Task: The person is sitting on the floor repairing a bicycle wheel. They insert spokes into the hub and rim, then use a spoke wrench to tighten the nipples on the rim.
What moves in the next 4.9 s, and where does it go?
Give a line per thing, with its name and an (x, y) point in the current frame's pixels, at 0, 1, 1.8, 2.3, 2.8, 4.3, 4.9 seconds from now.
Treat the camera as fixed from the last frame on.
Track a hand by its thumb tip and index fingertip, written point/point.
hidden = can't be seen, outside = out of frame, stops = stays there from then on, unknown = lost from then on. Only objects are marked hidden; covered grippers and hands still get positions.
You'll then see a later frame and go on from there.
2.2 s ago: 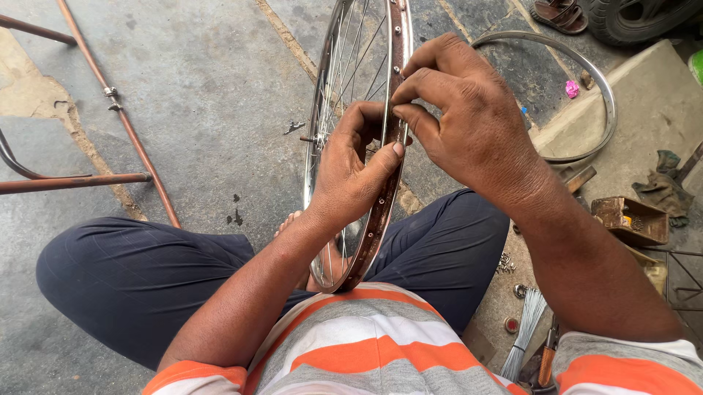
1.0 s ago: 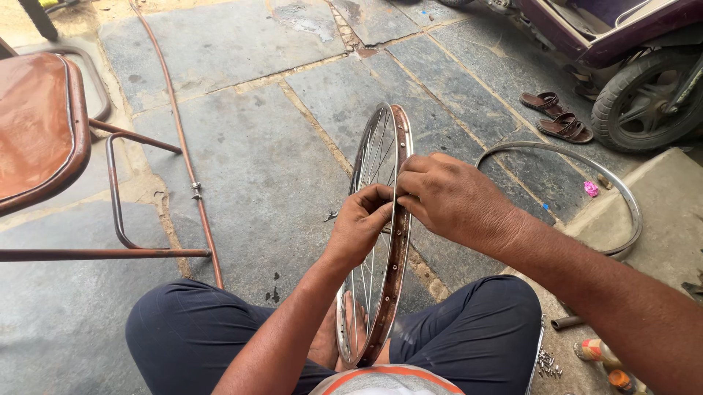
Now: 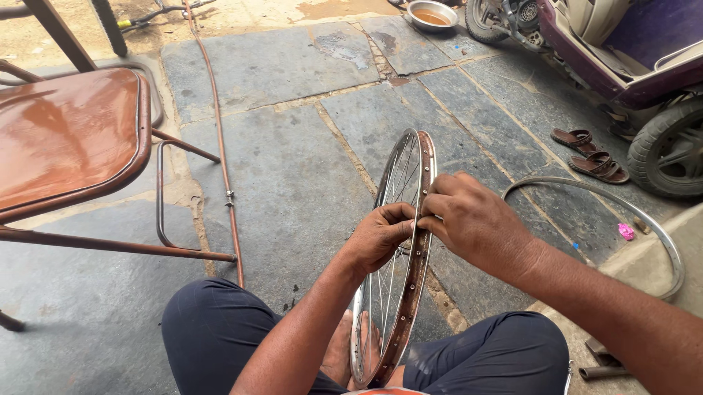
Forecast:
spoked bicycle wheel with rusty rim: (392, 252) (390, 249) (394, 239) (390, 243) (393, 247) (396, 235) (391, 231)
small metal spoke nipple: hidden (429, 196) (416, 211) hidden hidden hidden hidden
right hand: (423, 228)/(427, 214) (434, 211)/(439, 201) (421, 216)/(426, 209) (412, 221)/(419, 216) (414, 219)/(423, 211) (421, 220)/(428, 205) (421, 220)/(421, 209)

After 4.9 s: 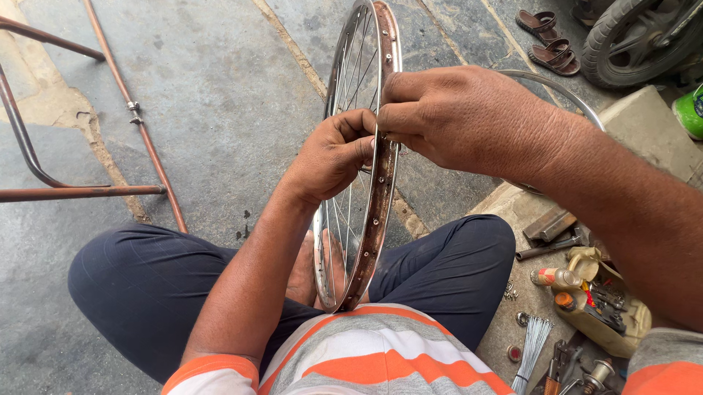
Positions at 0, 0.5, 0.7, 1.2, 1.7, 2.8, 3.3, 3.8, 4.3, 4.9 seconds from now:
spoked bicycle wheel with rusty rim: (356, 156) (353, 154) (352, 152) (349, 152) (349, 153) (348, 155) (357, 144) (327, 164) (321, 163) (367, 153)
left hand: (379, 139)/(378, 141) (377, 140)/(378, 140) (376, 137)/(377, 138) (374, 138)/(376, 139) (372, 138)/(374, 140) (366, 140)/(369, 141) (356, 137)/(359, 116) (312, 145)/(308, 133) (295, 146)/(288, 137) (357, 145)/(351, 137)
right hand: (397, 142)/(398, 128) (394, 143)/(378, 120) (383, 138)/(393, 124) (380, 138)/(384, 123) (391, 136)/(385, 125) (417, 99)/(422, 95) (528, 262)/(531, 264) (520, 307)/(522, 302) (505, 300)/(506, 300) (516, 285)/(520, 287)

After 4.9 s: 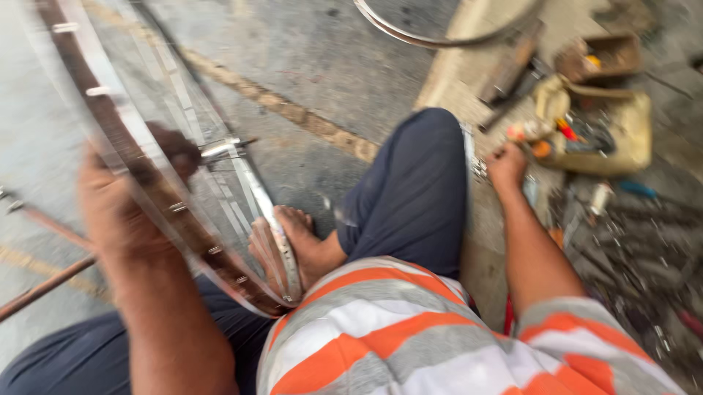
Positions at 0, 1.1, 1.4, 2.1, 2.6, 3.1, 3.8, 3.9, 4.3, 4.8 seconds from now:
spoked bicycle wheel with rusty rim: (181, 154) (114, 201) (115, 202) (125, 200) (119, 207) (132, 198) (149, 187) (150, 187) (158, 184) (161, 169)
small metal spoke nipple: hidden (75, 175) (69, 181) (81, 179) hidden hidden hidden hidden hidden (252, 119)
left hand: (152, 159)/(146, 147) (119, 175)/(141, 157) (111, 174)/(139, 155) (122, 173)/(146, 150) (109, 181)/(135, 158) (135, 165)/(147, 153) (135, 167)/(144, 137) (134, 163)/(144, 141) (162, 156)/(180, 153) (222, 156)/(246, 168)
right hand: (489, 149)/(495, 149) (93, 178)/(71, 169) (86, 185)/(66, 178) (93, 183)/(75, 172) (77, 204)/(38, 200) (102, 181)/(64, 178) (122, 197)/(64, 182) (126, 194)/(74, 181) (120, 172)/(95, 162) (252, 123)/(253, 108)

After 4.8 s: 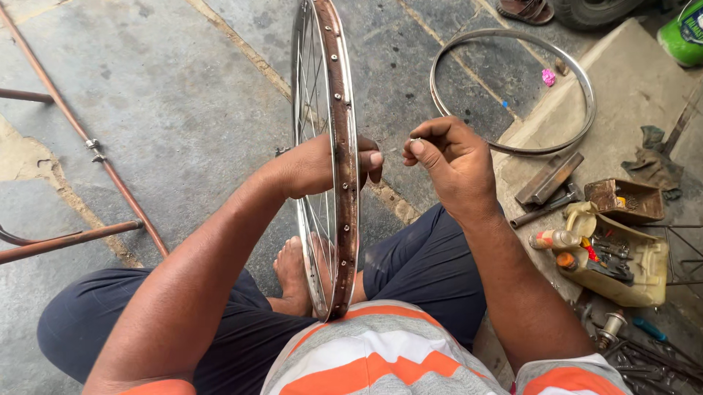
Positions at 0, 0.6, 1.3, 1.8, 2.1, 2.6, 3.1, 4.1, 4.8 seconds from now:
spoked bicycle wheel with rusty rim: (324, 151) (305, 154) (308, 158) (308, 160) (308, 160) (310, 159) (308, 158) (317, 162) (315, 160)
small metal spoke nipple: (413, 140) (406, 153) (410, 153) (414, 153) hidden hidden hidden (367, 128) (342, 129)
left hand: (381, 157)/(376, 175) (391, 158)/(363, 185) (396, 157)/(364, 187) (395, 157)/(365, 187) (396, 157)/(366, 186) (396, 155)/(371, 185) (390, 150)/(374, 177) (342, 143)/(348, 139) (338, 143)/(345, 142)
right hand: (414, 143)/(415, 134) (410, 154)/(410, 146) (412, 141)/(426, 175) (416, 138)/(407, 116) (404, 139)/(401, 124) (407, 136)/(403, 123) (424, 134)/(426, 120) (370, 130)/(366, 109) (344, 131)/(352, 127)

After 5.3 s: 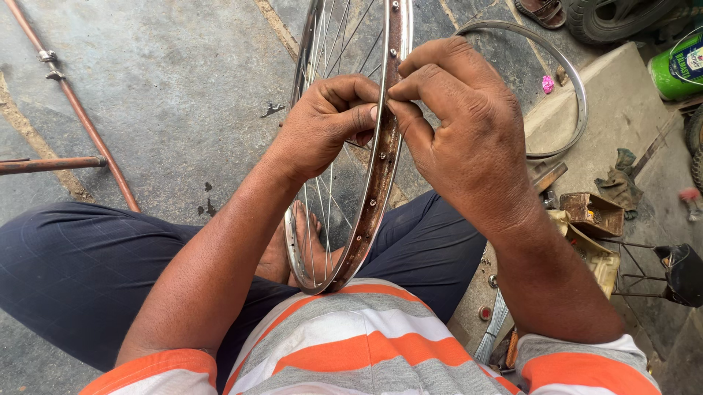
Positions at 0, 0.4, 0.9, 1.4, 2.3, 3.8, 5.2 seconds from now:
spoked bicycle wheel with rusty rim: (347, 127) (354, 125) (359, 133) (351, 129) (340, 139) stops
right hand: (390, 104)/(401, 102) (393, 110)/(400, 94) (398, 120)/(402, 93) (399, 118)/(410, 106) (402, 121)/(405, 102) (399, 123)/(399, 103) (417, 128)/(396, 99)

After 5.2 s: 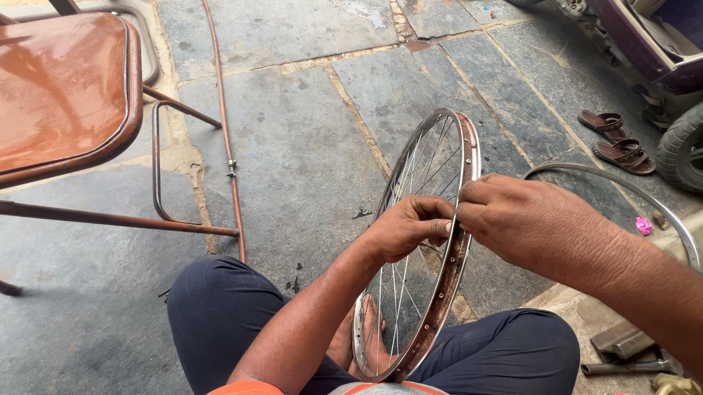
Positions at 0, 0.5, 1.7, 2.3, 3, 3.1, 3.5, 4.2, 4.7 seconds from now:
spoked bicycle wheel with rusty rim: (415, 241) (417, 241) (436, 231) (428, 232) (429, 230) (429, 229) (433, 228) (437, 244) (437, 248)
left hand: (453, 228)/(458, 226) (457, 229)/(460, 226) (520, 263)/(534, 252) (526, 258)/(538, 250) (526, 256)/(533, 253) (526, 256)/(533, 253) (526, 253)/(535, 248) (494, 239)/(495, 236) (477, 227)/(480, 222)
right hand: (472, 236)/(457, 214) (465, 239)/(462, 218) (531, 252)/(534, 239) (532, 246)/(536, 236) (535, 253)/(534, 232) (533, 247)/(532, 231) (534, 250)/(528, 230) (505, 252)/(505, 232) (494, 239)/(488, 222)

